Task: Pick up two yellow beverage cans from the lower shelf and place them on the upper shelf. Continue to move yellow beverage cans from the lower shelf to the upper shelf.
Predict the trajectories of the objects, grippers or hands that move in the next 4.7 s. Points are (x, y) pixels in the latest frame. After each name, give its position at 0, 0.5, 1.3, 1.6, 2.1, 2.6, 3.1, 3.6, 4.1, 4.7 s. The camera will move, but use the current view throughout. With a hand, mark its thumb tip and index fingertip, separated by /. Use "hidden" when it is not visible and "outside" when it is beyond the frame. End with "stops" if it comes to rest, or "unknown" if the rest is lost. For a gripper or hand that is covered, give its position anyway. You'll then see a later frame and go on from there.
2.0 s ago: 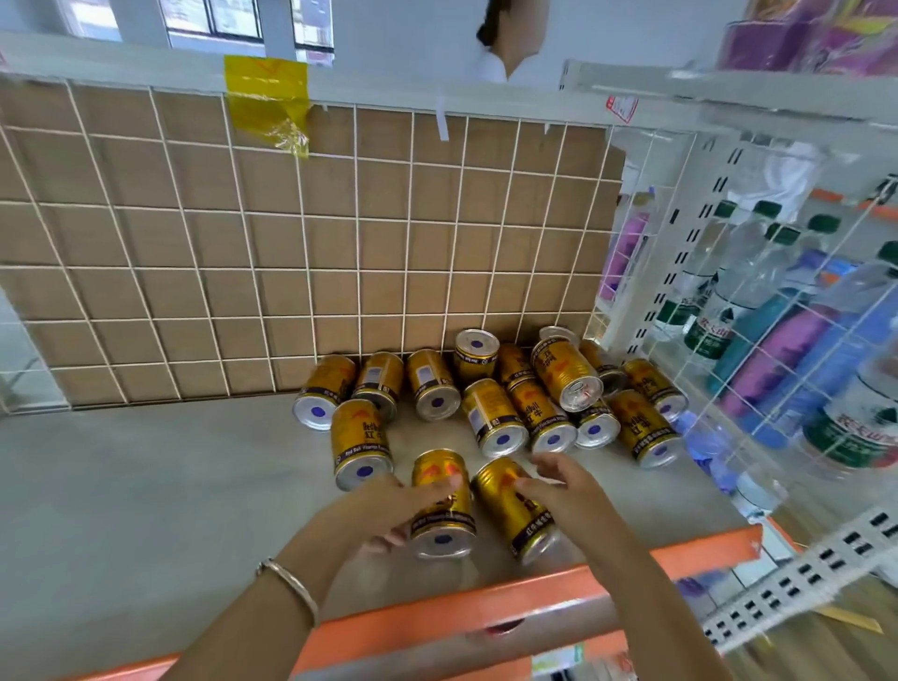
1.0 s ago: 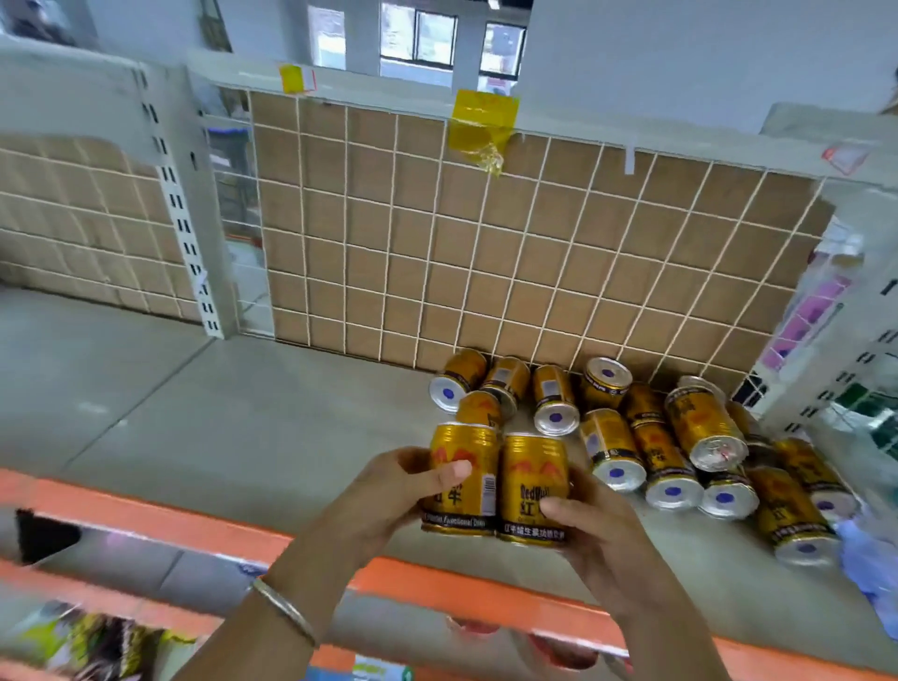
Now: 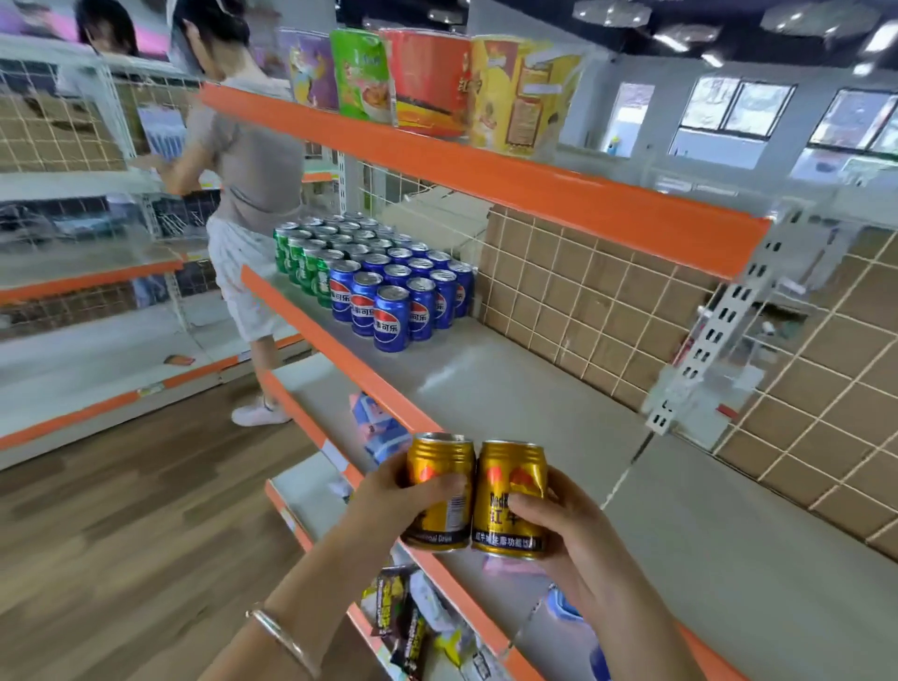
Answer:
yellow Red Bull can: (438, 491) (401, 388) (428, 343) (430, 339) (437, 342) (438, 339) (450, 330) (463, 322) (463, 315) (459, 313)
yellow Red Bull can: (509, 498) (444, 376) (456, 322) (458, 317) (472, 300) (469, 298) (450, 274) stops
left hand: (465, 489)/(454, 456) (420, 393)/(411, 371) (441, 358)/(434, 332) (440, 361)/(430, 325) (443, 357)/(439, 330) (444, 354)/(440, 328) (448, 353)/(445, 324) (446, 353)/(446, 321) (440, 348)/(438, 320) (454, 343)/(449, 314)
right hand: (501, 513)/(495, 471) (438, 395)/(455, 361) (450, 354)/(480, 326) (459, 345)/(483, 321) (467, 318)/(495, 299) (467, 308)/(509, 301) (439, 338)/(462, 316) (443, 340)/(471, 315) (438, 334)/(469, 312) (444, 323)/(485, 317)

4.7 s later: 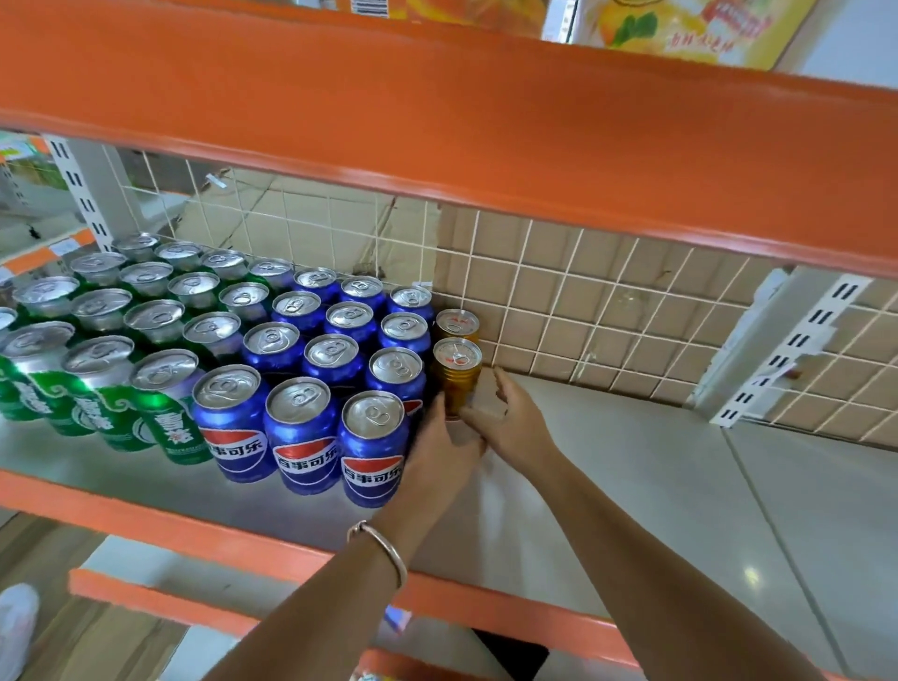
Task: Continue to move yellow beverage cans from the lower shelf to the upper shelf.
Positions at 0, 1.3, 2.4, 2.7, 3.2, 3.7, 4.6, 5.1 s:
left hand: (488, 434)/(443, 382) outside outside outside outside outside outside outside
right hand: (451, 405)/(490, 363) outside outside outside outside outside outside outside

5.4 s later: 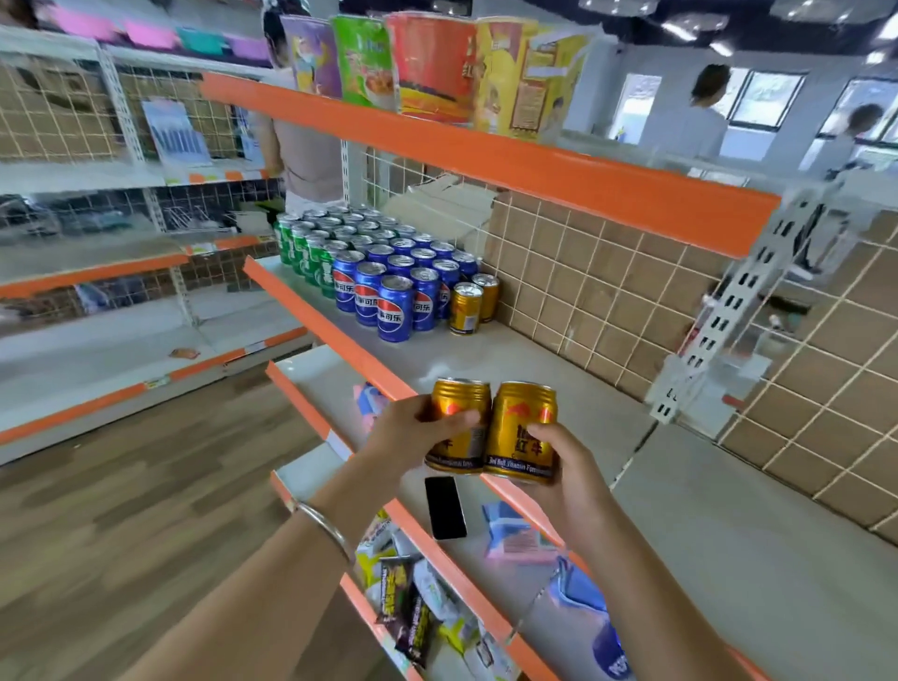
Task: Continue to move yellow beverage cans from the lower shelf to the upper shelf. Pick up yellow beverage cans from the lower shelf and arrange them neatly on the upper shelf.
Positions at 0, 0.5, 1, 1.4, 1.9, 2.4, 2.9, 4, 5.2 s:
yellow Red Bull can: (457, 424) (418, 357) (412, 341) (414, 336) (423, 333) (421, 330) (420, 329) hidden hidden
yellow Red Bull can: (521, 430) (463, 356) (457, 325) (440, 310) (448, 316) stops
left hand: (479, 410)/(461, 410) (431, 347)/(424, 348) (423, 339)/(417, 328) (423, 358)/(413, 319) (431, 347)/(423, 320) (397, 354)/(406, 345) (403, 361)/(407, 363) (789, 643)/(847, 561) outside
right hand: (518, 426)/(501, 420) (461, 359)/(454, 355) (444, 324)/(457, 321) (422, 311)/(450, 306) (441, 343)/(460, 322) (408, 355)/(429, 339) (409, 352)/(437, 329) (789, 623)/(887, 621) outside

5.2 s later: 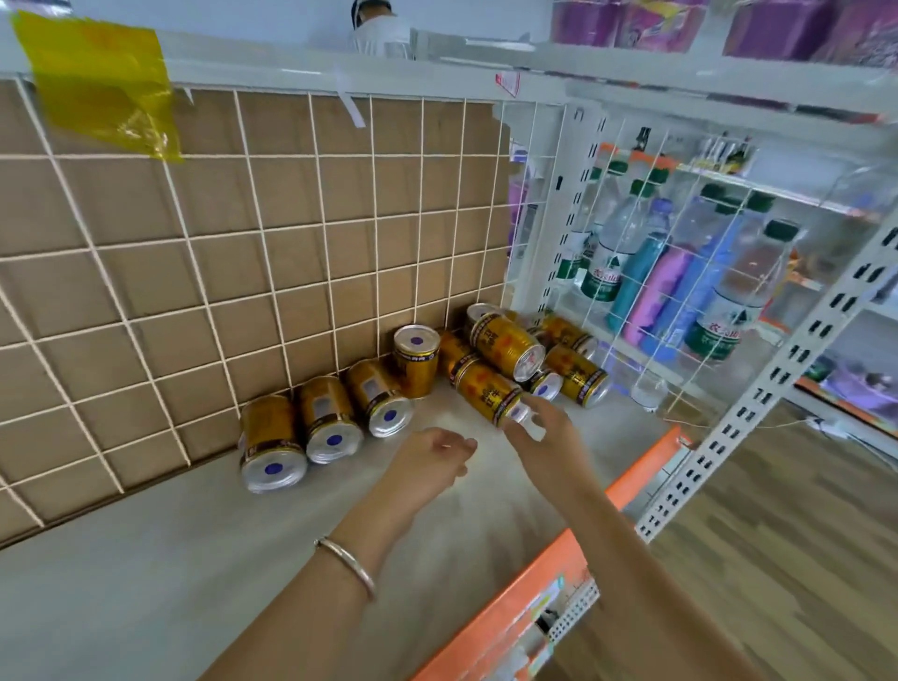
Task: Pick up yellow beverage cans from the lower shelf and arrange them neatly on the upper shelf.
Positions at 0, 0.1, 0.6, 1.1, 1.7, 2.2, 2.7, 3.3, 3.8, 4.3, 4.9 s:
yellow Red Bull can: (492, 395) (492, 395) (498, 395) (508, 410) (484, 396) (441, 456) outside hidden hidden hidden hidden
yellow Red Bull can: (507, 345) (507, 345) (502, 337) (528, 337) (530, 366) (485, 417) outside hidden hidden hidden hidden
left hand: (475, 439)/(468, 445) (481, 417)/(474, 423) (501, 377)/(493, 396) (525, 390)/(494, 405) (487, 388)/(484, 391) (457, 459)/(446, 450) outside unknown
right hand: (506, 416)/(520, 392) (520, 386)/(533, 367) (488, 357)/(509, 316) (526, 344)/(542, 308) (545, 319)/(513, 337) (477, 403)/(446, 394) outside unknown

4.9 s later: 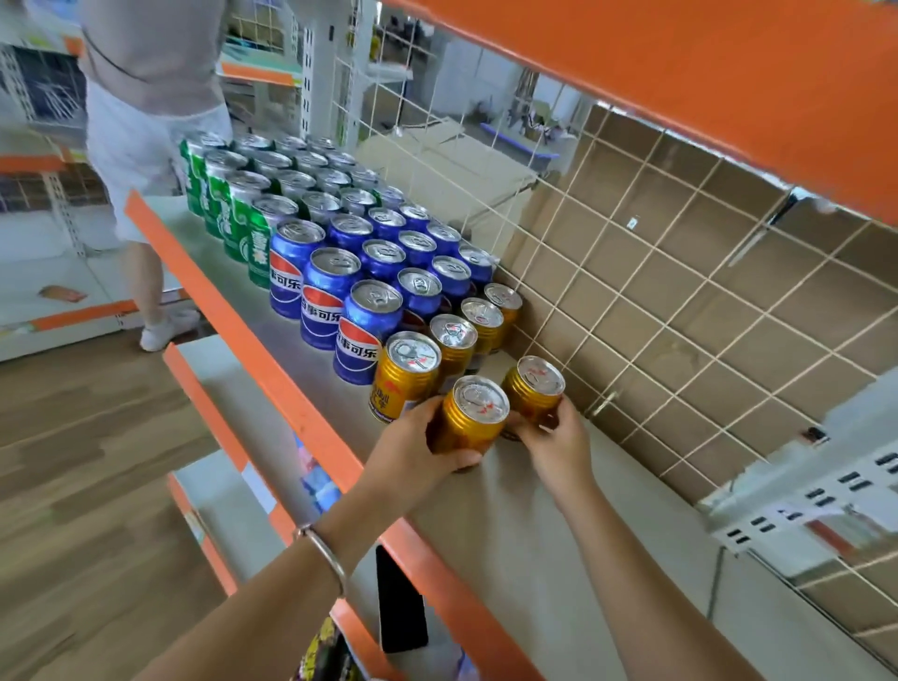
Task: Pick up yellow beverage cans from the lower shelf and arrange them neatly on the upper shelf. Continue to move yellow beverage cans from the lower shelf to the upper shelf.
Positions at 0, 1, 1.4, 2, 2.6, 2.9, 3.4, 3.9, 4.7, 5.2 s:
yellow Red Bull can: (470, 420) (478, 414) (500, 387) (509, 365) stops
yellow Red Bull can: (530, 395) (530, 344) (534, 335) stops
left hand: (481, 454)/(459, 395) (485, 447)/(465, 392) (507, 416)/(487, 372) (465, 428)/(462, 389) (567, 449)/(537, 398) (695, 602)/(654, 486) outside unknown
right hand: (500, 413)/(526, 389) (498, 370)/(525, 371) (497, 432)/(499, 385) (493, 375)/(523, 369) (567, 429)/(610, 421) (693, 581)/(738, 567) outside unknown

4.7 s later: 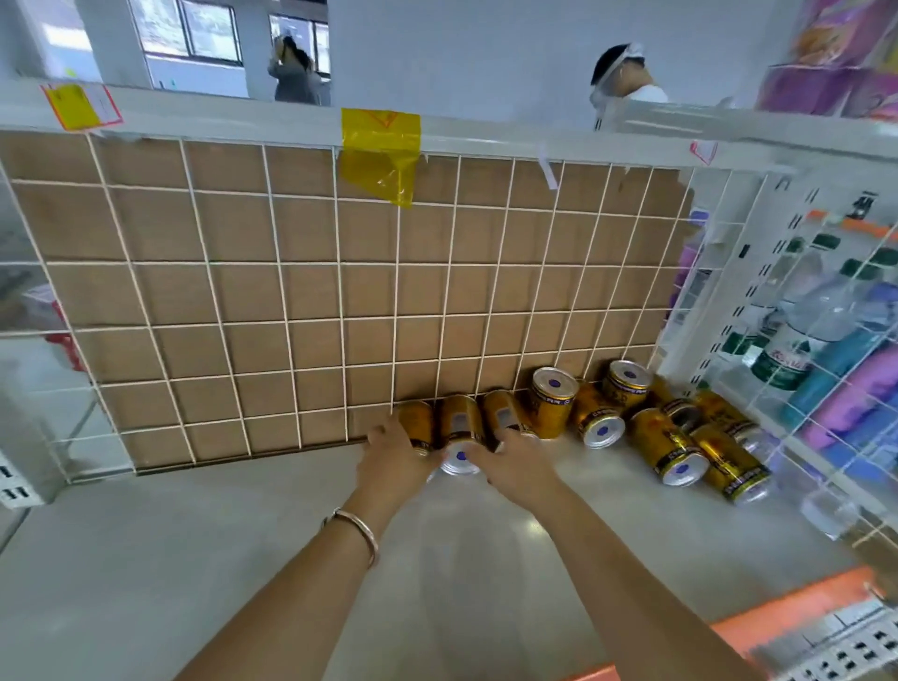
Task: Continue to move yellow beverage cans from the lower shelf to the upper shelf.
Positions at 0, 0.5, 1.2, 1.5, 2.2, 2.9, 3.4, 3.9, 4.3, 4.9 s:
yellow Red Bull can: (414, 425) (400, 461) (376, 490) (368, 493) (275, 559) outside hidden outside outside outside
yellow Red Bull can: (460, 434) (458, 431) (425, 465) (421, 472) (350, 569) outside outside outside outside outside
left hand: (454, 448)/(399, 419) (395, 444)/(383, 475) (384, 475)/(355, 495) (385, 477)/(359, 495) (272, 584)/(273, 566) outside unknown
right hand: (463, 443)/(484, 443) (446, 442)/(476, 445) (413, 488)/(440, 438) (404, 465)/(428, 462) (334, 606)/(334, 555) outside unknown

